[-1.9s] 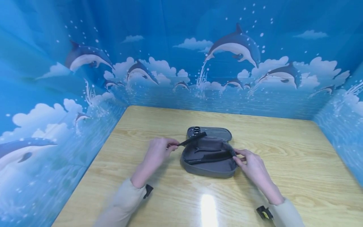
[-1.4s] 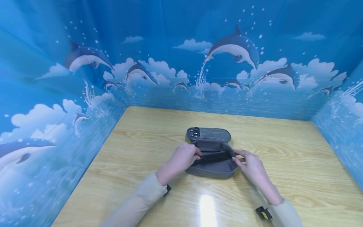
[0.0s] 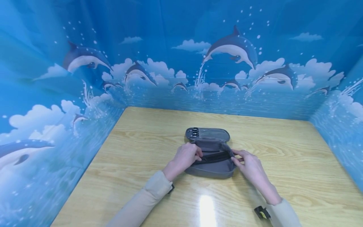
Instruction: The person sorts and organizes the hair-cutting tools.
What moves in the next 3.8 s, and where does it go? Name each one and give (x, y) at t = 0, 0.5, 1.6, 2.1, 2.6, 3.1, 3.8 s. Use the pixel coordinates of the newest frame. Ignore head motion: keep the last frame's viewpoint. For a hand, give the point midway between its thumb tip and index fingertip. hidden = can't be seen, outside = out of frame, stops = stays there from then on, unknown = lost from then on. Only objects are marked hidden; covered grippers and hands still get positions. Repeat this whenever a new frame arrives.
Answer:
grey zippered tool case: (209, 154) (208, 155) (208, 154) (207, 151) (207, 148) (208, 145) (207, 143)
left hand: (202, 158) (194, 139) (191, 134) (190, 128) (191, 126) stops
right hand: (232, 154) (234, 149) (225, 132) (226, 125) (227, 119) (225, 116) (228, 120)

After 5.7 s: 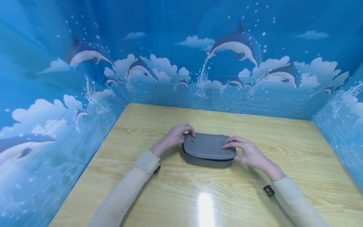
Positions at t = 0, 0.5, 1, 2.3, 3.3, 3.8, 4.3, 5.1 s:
left hand: (190, 138) (190, 137) (188, 135) (186, 138) (189, 136) (203, 132) (220, 150) unknown
right hand: (229, 152) (224, 156) (226, 152) (229, 152) (228, 151) (228, 133) (224, 135) (227, 136)

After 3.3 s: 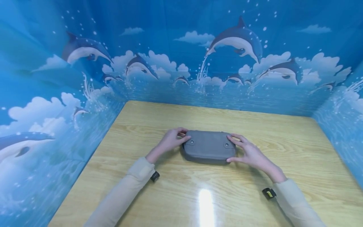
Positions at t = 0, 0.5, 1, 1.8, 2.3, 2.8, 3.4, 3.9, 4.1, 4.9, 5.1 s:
left hand: (189, 134) (203, 129) (220, 148) unknown
right hand: (228, 149) (228, 131) (223, 132) (227, 134) (230, 135) (233, 138) (236, 142) (237, 145) (238, 147) (241, 157) (241, 158)

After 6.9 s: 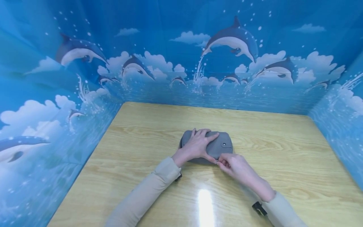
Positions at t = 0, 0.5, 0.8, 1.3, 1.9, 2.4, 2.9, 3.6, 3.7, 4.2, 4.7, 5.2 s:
right hand: (218, 165) (221, 163) (221, 162) (224, 156) (221, 158) stops

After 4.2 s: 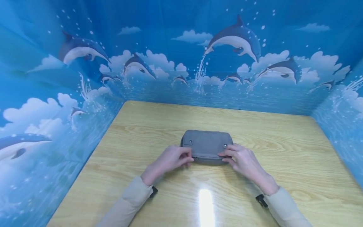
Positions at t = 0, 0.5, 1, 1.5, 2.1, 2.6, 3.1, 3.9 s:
left hand: (191, 161) (185, 159) (181, 155) (181, 154) (183, 157) (182, 154) (180, 149) (179, 143)
right hand: (221, 158) (221, 158) (221, 158) (219, 157) (188, 156) stops

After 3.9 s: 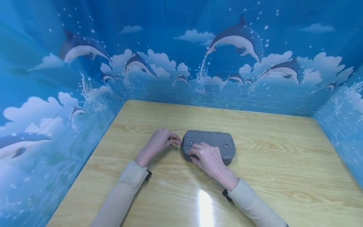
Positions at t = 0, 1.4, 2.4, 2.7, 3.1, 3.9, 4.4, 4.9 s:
left hand: (180, 143) (182, 134) (182, 132) (183, 131) (184, 130) (189, 127) (185, 129) (183, 130)
right hand: (189, 156) (189, 129) (188, 132) (188, 132) (188, 132) (189, 128) (189, 131) (190, 132)

